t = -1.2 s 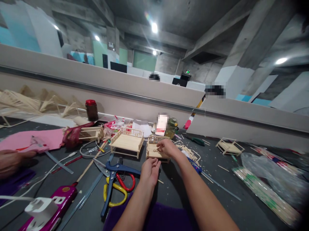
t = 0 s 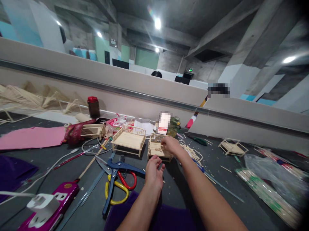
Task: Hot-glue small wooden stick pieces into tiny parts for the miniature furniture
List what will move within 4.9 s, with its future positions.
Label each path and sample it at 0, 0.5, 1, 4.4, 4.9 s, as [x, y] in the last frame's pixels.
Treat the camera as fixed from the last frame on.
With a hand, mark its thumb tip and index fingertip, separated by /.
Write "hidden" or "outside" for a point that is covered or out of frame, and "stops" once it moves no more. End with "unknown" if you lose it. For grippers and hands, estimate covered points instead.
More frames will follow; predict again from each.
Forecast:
right hand: [164, 146]/[161, 145] [165, 147]/[163, 147] [162, 148]/[160, 148] [184, 179]/[182, 181] [176, 178]/[175, 177]

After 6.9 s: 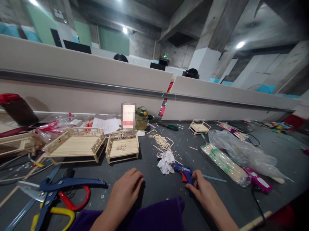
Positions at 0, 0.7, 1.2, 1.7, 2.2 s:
blue hot glue gun: [185, 173] [186, 172] [172, 166] [188, 173] [189, 175]
right hand: [190, 184]/[193, 180] [191, 178]/[198, 175] [176, 177]/[176, 172] [193, 183]/[196, 181] [181, 149]/[182, 153]

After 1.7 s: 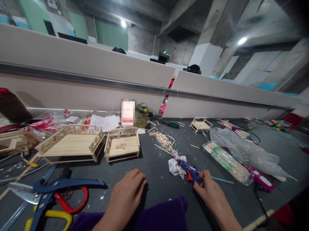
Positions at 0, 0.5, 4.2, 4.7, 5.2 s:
long thin wooden stick: hidden hidden [160, 125] [168, 134] [163, 139]
right hand: [196, 182]/[198, 180] [184, 148]/[185, 151] [168, 128]/[167, 129] [178, 140]/[177, 141] [172, 145]/[171, 146]

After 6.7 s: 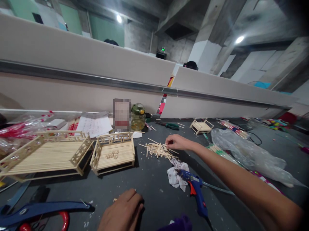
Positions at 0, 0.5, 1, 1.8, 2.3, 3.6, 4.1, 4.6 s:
short wooden stick piece: hidden hidden [161, 151] [141, 170] [127, 185] [149, 175] [143, 173] [139, 173]
left hand: [140, 203]/[143, 207] [140, 204]/[141, 211] [139, 203]/[141, 210] [127, 189]/[131, 177] [122, 189]/[128, 193] [66, 218]/outside unknown
right hand: [167, 147]/[167, 148] [166, 146]/[165, 148] [165, 153]/[163, 153] [143, 170]/[144, 172] [129, 185]/[130, 188] [149, 168]/[149, 169] [143, 174]/[143, 172] [139, 177]/[137, 170]

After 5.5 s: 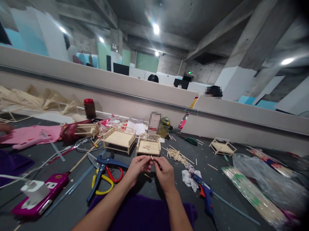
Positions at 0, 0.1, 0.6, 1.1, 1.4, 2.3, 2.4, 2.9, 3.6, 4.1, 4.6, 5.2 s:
small wooden stick bench with railings: [149, 146] [149, 146] [149, 146] [149, 146] [149, 146] [149, 146] [149, 146] [149, 146] [149, 146] [153, 149] [154, 148] [155, 151]
short wooden stick piece: [152, 158] [152, 158] [153, 159] [154, 160] [154, 160] [153, 159] [154, 159] [155, 160] [161, 156] [160, 156] [157, 159] [160, 161]
left hand: [152, 157]/[153, 160] [152, 158]/[153, 160] [154, 160]/[153, 163] [155, 161]/[153, 163] [154, 160]/[152, 162] [155, 161]/[154, 161] [155, 160]/[154, 161] [155, 160]/[154, 159] [145, 153]/[139, 145] [143, 159]/[140, 147] [143, 157]/[141, 141] [145, 160]/[147, 149]
right hand: [156, 162]/[151, 158] [156, 162]/[151, 158] [155, 160]/[154, 161] [155, 161]/[153, 164] [156, 161]/[154, 166] [157, 160]/[155, 162] [157, 160]/[155, 162] [157, 161]/[156, 162] [162, 157]/[161, 158] [160, 157]/[160, 159] [157, 160]/[159, 160] [161, 160]/[164, 161]

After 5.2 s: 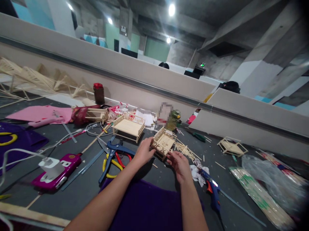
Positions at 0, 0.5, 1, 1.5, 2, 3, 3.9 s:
left hand: [154, 150]/[156, 140] [155, 150]/[151, 143] [158, 151]/[159, 136] [156, 149]/[166, 145] [163, 151]/[171, 141] stops
right hand: [171, 152]/[173, 153] [175, 150]/[176, 150] [166, 153]/[164, 151] [168, 154]/[165, 152] [170, 154]/[167, 152] [187, 151]/[184, 149] [174, 151]/[176, 143]

